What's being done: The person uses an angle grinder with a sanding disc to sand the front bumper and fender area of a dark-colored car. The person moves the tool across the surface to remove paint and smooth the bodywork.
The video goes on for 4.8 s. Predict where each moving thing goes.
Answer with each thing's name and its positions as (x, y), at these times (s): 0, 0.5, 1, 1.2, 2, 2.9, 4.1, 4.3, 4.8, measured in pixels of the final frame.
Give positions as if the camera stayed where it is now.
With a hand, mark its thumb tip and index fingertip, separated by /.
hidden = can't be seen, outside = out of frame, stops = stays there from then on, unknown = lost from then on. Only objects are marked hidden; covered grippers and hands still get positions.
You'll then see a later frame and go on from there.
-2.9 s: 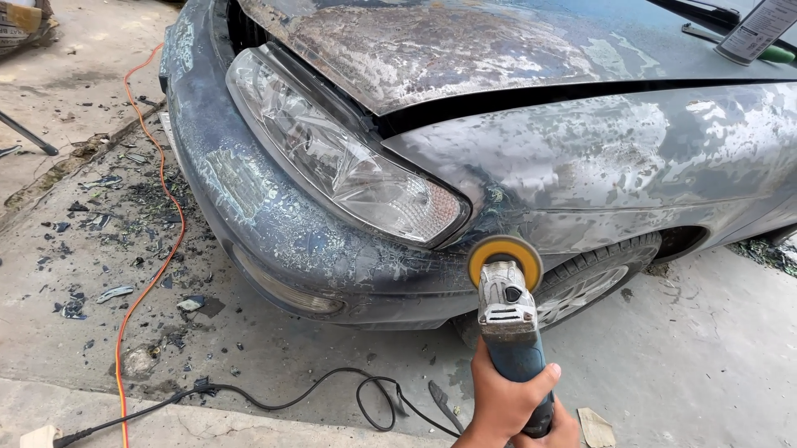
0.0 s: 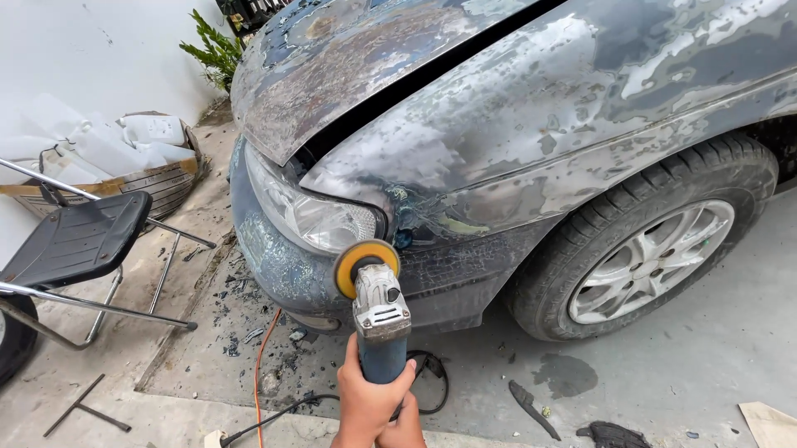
angle grinder with yellow sanding disc: (380, 319) (383, 325) (490, 321) (481, 329) (456, 315) (456, 316) (455, 319) stops
left hand: (411, 363)/(379, 336) (414, 368)/(377, 337) (533, 402)/(488, 350) (511, 389)/(488, 355) (486, 373)/(469, 349) stops

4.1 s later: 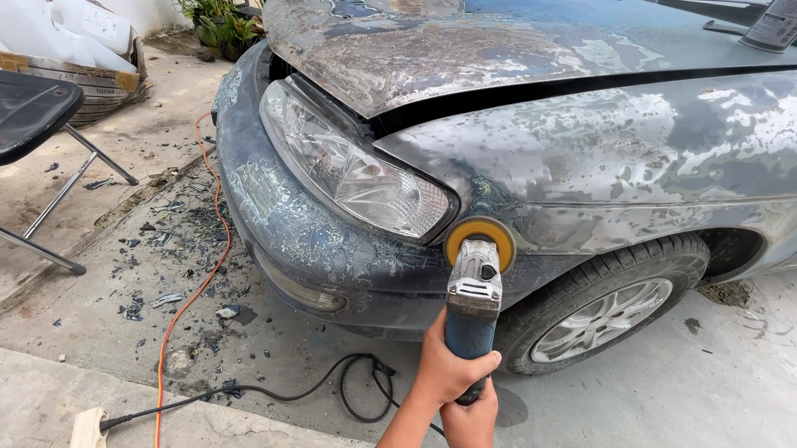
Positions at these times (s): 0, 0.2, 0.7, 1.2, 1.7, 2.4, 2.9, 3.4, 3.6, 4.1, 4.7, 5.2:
angle grinder with yellow sanding disc: (473, 299) (477, 301) (473, 304) (479, 306) (472, 307) (475, 305) (474, 300) (483, 296) (488, 292) (485, 288) (494, 282) (517, 278)
left hand: (496, 354)/(481, 325) (497, 355)/(483, 326) (496, 356)/(481, 329) (497, 359)/(484, 329) (495, 360)/(477, 335) (494, 358)/(480, 331) (495, 354)/(478, 327) (501, 349)/(486, 321) (505, 347)/(488, 320) (505, 344)/(489, 318) (517, 339)/(494, 314) (530, 339)/(507, 315)
right hand: (447, 388)/(462, 364) (448, 390)/(461, 365) (451, 390)/(464, 366) (453, 392)/(466, 371) (450, 392)/(464, 368) (450, 393)/(460, 369) (450, 390)/(462, 367) (453, 385)/(466, 360) (457, 387)/(468, 360) (459, 386)/(467, 365) (467, 382)/(472, 361) (478, 387)/(481, 369)

